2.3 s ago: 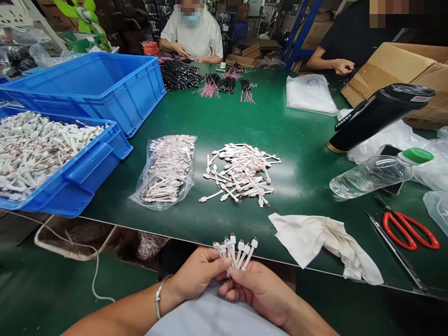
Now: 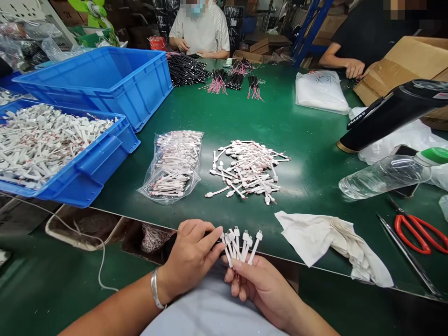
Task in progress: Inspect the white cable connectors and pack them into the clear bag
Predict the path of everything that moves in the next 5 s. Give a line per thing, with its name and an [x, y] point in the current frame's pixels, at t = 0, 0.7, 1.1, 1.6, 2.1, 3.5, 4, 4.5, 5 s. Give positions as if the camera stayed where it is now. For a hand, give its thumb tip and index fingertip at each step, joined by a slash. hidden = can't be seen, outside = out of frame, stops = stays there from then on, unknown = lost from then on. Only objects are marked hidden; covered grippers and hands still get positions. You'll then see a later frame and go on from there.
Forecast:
bunch of white cable connectors: [240, 246] [242, 245] [241, 245] [242, 246] [243, 248] [245, 247] [245, 248] [252, 244] [275, 245]
white cable connector: hidden hidden [225, 244] [225, 246] [225, 250] [226, 250] [225, 251] [231, 241] [235, 238]
left hand: [218, 242]/[223, 231] [219, 242]/[225, 237] [213, 246]/[218, 248] [218, 239]/[219, 228] [220, 238]/[218, 244] [219, 237]/[218, 242] [220, 235]/[220, 242] [228, 238]/[226, 245] [241, 233]/[233, 241]
right hand: [233, 258]/[223, 263] [233, 257]/[230, 267] [234, 257]/[231, 269] [232, 258]/[231, 276] [232, 259]/[231, 280] [233, 259]/[232, 279] [234, 258]/[232, 278] [239, 255]/[234, 271] [258, 250]/[246, 247]

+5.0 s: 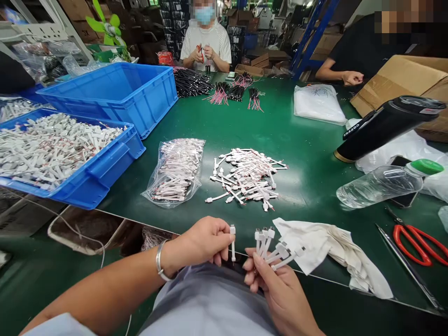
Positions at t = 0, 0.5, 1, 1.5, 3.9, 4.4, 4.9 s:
bunch of white cable connectors: [272, 250] [259, 252] [207, 250] hidden hidden hidden hidden
white cable connector: [233, 243] [232, 217] [232, 217] [232, 217] [232, 217] [232, 217] [221, 196]
left hand: [239, 237]/[231, 246] [242, 246]/[250, 248] [211, 256]/[232, 253] [171, 187]/[173, 178] unknown
right hand: [256, 255]/[244, 252] [248, 263]/[237, 277] [209, 263]/[190, 289] [219, 260]/[219, 235] outside unknown

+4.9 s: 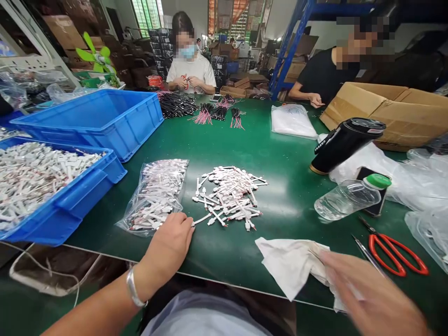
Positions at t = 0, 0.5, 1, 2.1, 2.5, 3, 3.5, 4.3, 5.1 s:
white cable connector: [201, 220] [208, 254] [211, 260] [219, 253] [219, 253] [219, 253] hidden hidden hidden
white cable connector: hidden hidden hidden [227, 241] [228, 250] [221, 250] hidden hidden hidden
white cable connector: hidden hidden hidden [219, 228] [219, 228] [223, 228] [231, 249] hidden hidden
left hand: [193, 226]/[194, 227] [203, 254]/[204, 258] [210, 254]/[206, 267] [217, 237]/[222, 243] [220, 236]/[212, 257] [216, 226]/[215, 229] [219, 242]/[219, 258] [224, 249]/[219, 261] [218, 251]/[219, 253]
right hand: [315, 285]/[304, 264] [235, 262]/[222, 246] [227, 255]/[233, 282] [242, 248]/[235, 241] [241, 249]/[234, 244] [241, 247]/[236, 236] [242, 255]/[236, 261] [241, 246]/[244, 266] [244, 226]/[238, 226]

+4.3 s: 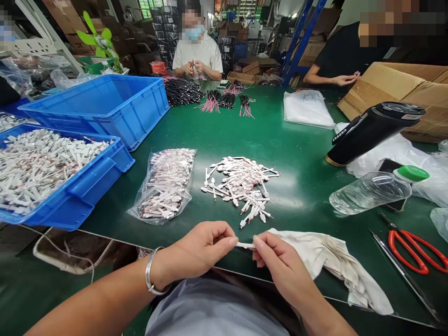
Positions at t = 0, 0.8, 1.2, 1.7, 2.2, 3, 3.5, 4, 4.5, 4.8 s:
bunch of white cable connectors: [244, 245] [234, 243] [228, 242] [228, 242] [226, 241] [233, 247] [232, 244] [236, 240] [216, 246] [188, 253]
left hand: [237, 239]/[231, 251] [228, 241]/[230, 243] [231, 240]/[233, 217] [232, 236]/[234, 247] [229, 241]/[232, 230] [227, 242]/[232, 234] [223, 232]/[229, 232] [227, 247]/[223, 248] [213, 246]/[220, 246] [187, 248]/[195, 254]
right hand: [254, 237]/[256, 257] [255, 218]/[248, 217] [269, 220]/[268, 217] [255, 248]/[249, 251] [242, 243]/[242, 257] [254, 247]/[250, 248] [246, 241]/[241, 246] [247, 237]/[242, 240] [228, 254]/[218, 235] [184, 246]/[182, 271]

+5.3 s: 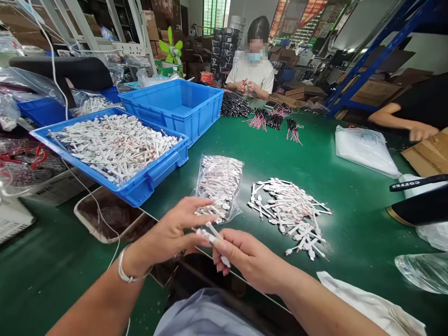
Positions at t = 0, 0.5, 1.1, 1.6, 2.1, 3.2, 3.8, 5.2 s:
bunch of white cable connectors: hidden hidden hidden hidden hidden hidden [308, 254] [281, 253]
left hand: [208, 233]/[218, 217] [201, 189]/[203, 189] [211, 233]/[215, 225] [209, 233]/[215, 226] [230, 239]/[236, 232] [288, 194]/[281, 191] [318, 257]/[315, 260] [290, 257]/[293, 252]
right hand: [216, 237]/[216, 256] [217, 201]/[216, 201] [212, 209]/[210, 197] [214, 194]/[211, 183] [256, 267]/[253, 247] [329, 299]/[321, 280] [328, 283]/[318, 259] [287, 262]/[273, 244]

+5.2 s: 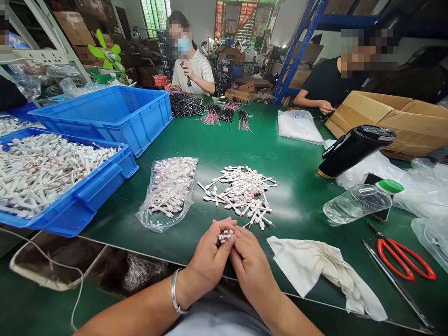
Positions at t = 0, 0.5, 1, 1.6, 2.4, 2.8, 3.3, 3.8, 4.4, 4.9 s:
bunch of white cable connectors: [225, 236] [235, 262] [230, 273] [234, 262] [233, 268] [232, 272] [224, 253] [224, 255] [226, 256] [226, 260]
left hand: [232, 237]/[236, 231] [236, 260]/[260, 246] [247, 256]/[253, 264] [237, 255]/[243, 248] [247, 260]/[236, 261] [243, 254]/[245, 251] [232, 233]/[235, 244] [229, 232]/[236, 239] [230, 234]/[239, 241] [232, 236]/[239, 246]
right hand: [231, 242]/[217, 230] [231, 264]/[228, 234] [229, 287]/[214, 283] [227, 278]/[223, 286] [222, 286]/[219, 311] [223, 286]/[218, 297] [229, 274]/[225, 271] [243, 256]/[236, 270] [239, 256]/[238, 273] [248, 255]/[246, 275]

